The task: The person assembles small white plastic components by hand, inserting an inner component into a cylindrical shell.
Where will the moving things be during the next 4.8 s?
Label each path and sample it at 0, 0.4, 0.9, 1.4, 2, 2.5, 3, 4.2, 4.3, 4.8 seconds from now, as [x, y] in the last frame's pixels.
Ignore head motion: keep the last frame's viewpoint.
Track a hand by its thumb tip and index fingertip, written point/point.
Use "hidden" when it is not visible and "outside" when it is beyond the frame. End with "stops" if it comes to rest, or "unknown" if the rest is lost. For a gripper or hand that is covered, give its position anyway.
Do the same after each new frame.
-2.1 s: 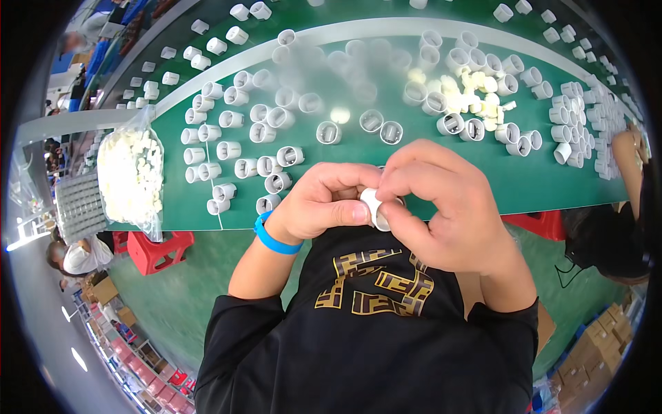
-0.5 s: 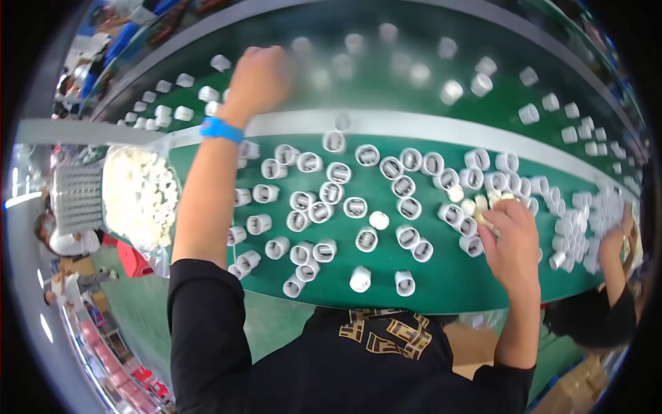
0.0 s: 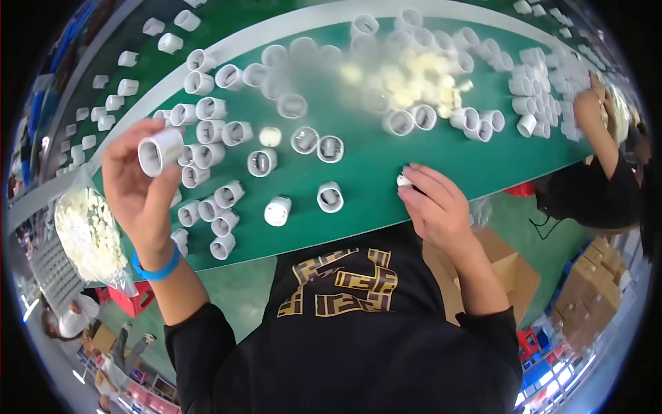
white cylindrical shell: [160, 152] [275, 203] [324, 216] [325, 220] [282, 188] [151, 61] [219, 19] stops
white cylindrical shell: hidden hidden hidden hidden hidden hidden [144, 56] [321, 187] [323, 186] [318, 194]
round white insert: [404, 180] [408, 181] [331, 219] [331, 216] [288, 190] hidden hidden hidden hidden hidden
round white insert: hidden hidden hidden hidden hidden hidden [403, 174] [323, 205] [323, 208] [317, 206]
left hand: [171, 166]/[145, 132] [289, 208]/[270, 167] [321, 221]/[322, 187] [325, 219]/[328, 191] [290, 197]/[279, 170] [170, 65]/[160, 52] [148, 55]/[143, 41] [319, 216]/[317, 180] [317, 207]/[310, 175] [322, 208]/[305, 183]
right hand: [411, 193]/[408, 186] [414, 192]/[420, 169] [343, 228]/[336, 203] [342, 227]/[341, 202] [357, 161]/[359, 140] [434, 78]/[438, 75] [418, 166]/[422, 162] [324, 223]/[322, 185] [324, 226]/[323, 191] [326, 224]/[316, 199]

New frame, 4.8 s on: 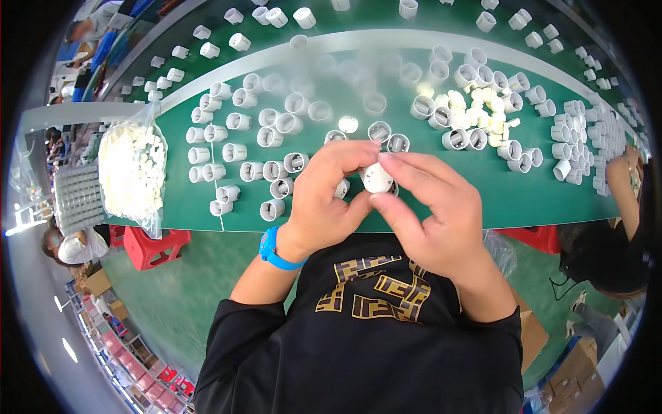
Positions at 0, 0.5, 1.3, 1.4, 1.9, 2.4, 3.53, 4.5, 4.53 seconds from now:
white cylindrical shell: [376, 178] [371, 172] [323, 5] [327, 7] hidden hidden hidden hidden hidden
white cylindrical shell: hidden hidden hidden hidden [205, 23] [386, 184] [399, 174] [434, 211] [437, 210]
round white insert: hidden hidden hidden hidden hidden [467, 176] [481, 191] [417, 210] [419, 210]
left hand: [378, 189]/[373, 158] [373, 173]/[378, 145] [318, 10]/outside [262, 18]/outside [204, 24]/[204, 10] [367, 210]/[368, 162] [384, 192]/[390, 154] [391, 217]/[414, 186] [392, 218]/[415, 187]
right hand: [383, 197]/[383, 168] [383, 164]/[384, 145] [510, 114]/[514, 108] [518, 116]/[520, 108] [513, 127]/[513, 117] [469, 192]/[474, 182] [484, 207]/[496, 192] [421, 231]/[420, 198] [423, 230]/[423, 199]

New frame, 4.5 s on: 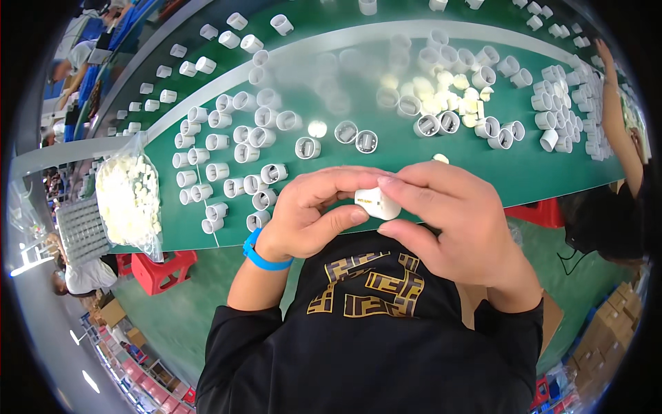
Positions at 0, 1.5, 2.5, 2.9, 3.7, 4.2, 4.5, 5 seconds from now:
white cylindrical shell: [374, 202] [260, 28] stops
white cylindrical shell: hidden hidden [308, 143] [361, 165] [372, 185] [372, 184] [237, 73] [281, 26]
round white insert: [441, 159] [444, 168] [472, 169] [466, 174] [380, 186] [275, 98] [236, 71] hidden
left hand: [364, 215]/[382, 181] [284, 12]/outside [316, 164]/[310, 120] [366, 187]/[364, 142] [375, 201]/[375, 163] [371, 189]/[378, 160] [250, 83]/[240, 60] [234, 43]/[235, 22]
right hand: [396, 223]/[388, 192] [440, 179]/[445, 165] [475, 184]/[476, 156] [467, 190]/[468, 160] [389, 203]/[381, 170] [383, 174]/[389, 162] [466, 115]/[462, 94] [468, 116]/[464, 105]

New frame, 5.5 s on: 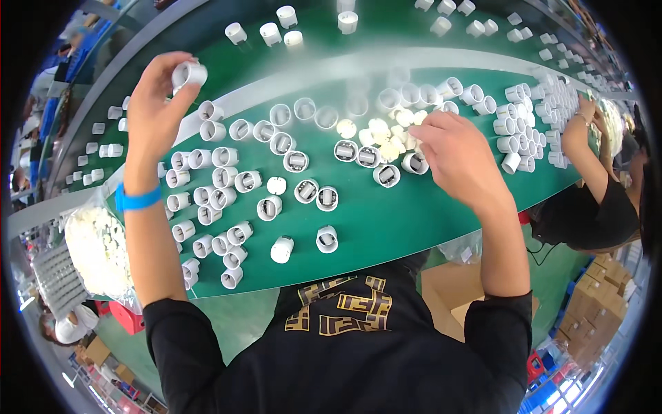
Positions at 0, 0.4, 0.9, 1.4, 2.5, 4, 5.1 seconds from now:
white cylindrical shell: [189, 77] [198, 209] [302, 225] [329, 239] [338, 244] [338, 246] [345, 238]
round white insert: hidden hidden [394, 222] [372, 241] [341, 246] [342, 245] hidden
left hand: [194, 88]/[193, 62] [212, 215]/[186, 175] [313, 237]/[297, 200] [339, 248]/[333, 216] [331, 247]/[339, 219] [341, 254]/[339, 218] [341, 240]/[348, 215]
right hand: [427, 143]/[419, 133] [426, 145]/[426, 137] [410, 226]/[405, 209] [375, 254]/[375, 227] [347, 261]/[349, 239] [347, 260]/[345, 232] [352, 227]/[356, 219]

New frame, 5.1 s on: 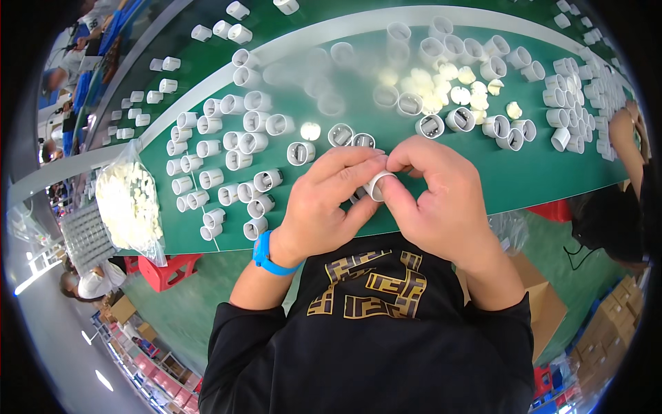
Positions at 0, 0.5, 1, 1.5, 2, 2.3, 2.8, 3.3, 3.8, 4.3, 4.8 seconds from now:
white cylindrical shell: [380, 186] [344, 98] outside outside outside hidden hidden hidden hidden hidden hidden
white cylindrical shell: hidden hidden hidden hidden [333, 134] [370, 182] [375, 205] [379, 207] [385, 200] outside [263, 24]
round white insert: hidden hidden hidden [475, 168] [461, 184] [436, 188] [386, 203] [381, 206] hidden hidden hidden
round white insert: hidden hidden hidden hidden hidden hidden hidden hidden hidden [479, 110] [478, 145]
left hand: [375, 194]/[384, 162] [349, 114]/[353, 75] [319, 8]/outside [332, 60]/[347, 37] [326, 146]/[312, 96] [373, 193]/[370, 151] [371, 212]/[381, 172] [374, 219]/[381, 178] [377, 209]/[389, 178] [293, 20]/[286, 0] [292, 23]/outside
right hand: [389, 176]/[393, 167] [410, 121]/[413, 106] [462, 99]/[470, 99] [483, 155]/[486, 158] [450, 181]/[474, 186] [432, 204]/[442, 170] [391, 219]/[384, 186] [390, 219]/[385, 188] [386, 193]/[398, 184] [484, 118]/[480, 100] [481, 158]/[479, 127]

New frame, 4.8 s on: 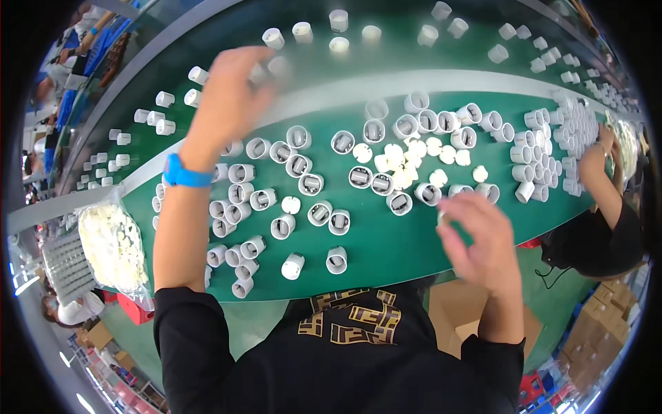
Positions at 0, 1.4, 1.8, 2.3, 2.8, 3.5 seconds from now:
white cylindrical shell: hidden [348, 268] [349, 287] [354, 288] [360, 281] [364, 34]
round white insert: [443, 216] [374, 283] [359, 291] hidden hidden hidden
left hand: [274, 89]/[273, 61] [349, 281]/[355, 244] [334, 286]/[354, 255] [339, 285]/[361, 255] [347, 278]/[369, 247] [328, 71]/[331, 49]
right hand: [445, 226]/[444, 201] [372, 290]/[379, 271] [361, 304]/[358, 287] [369, 286]/[365, 276] [374, 277]/[374, 268] [448, 161]/[447, 147]

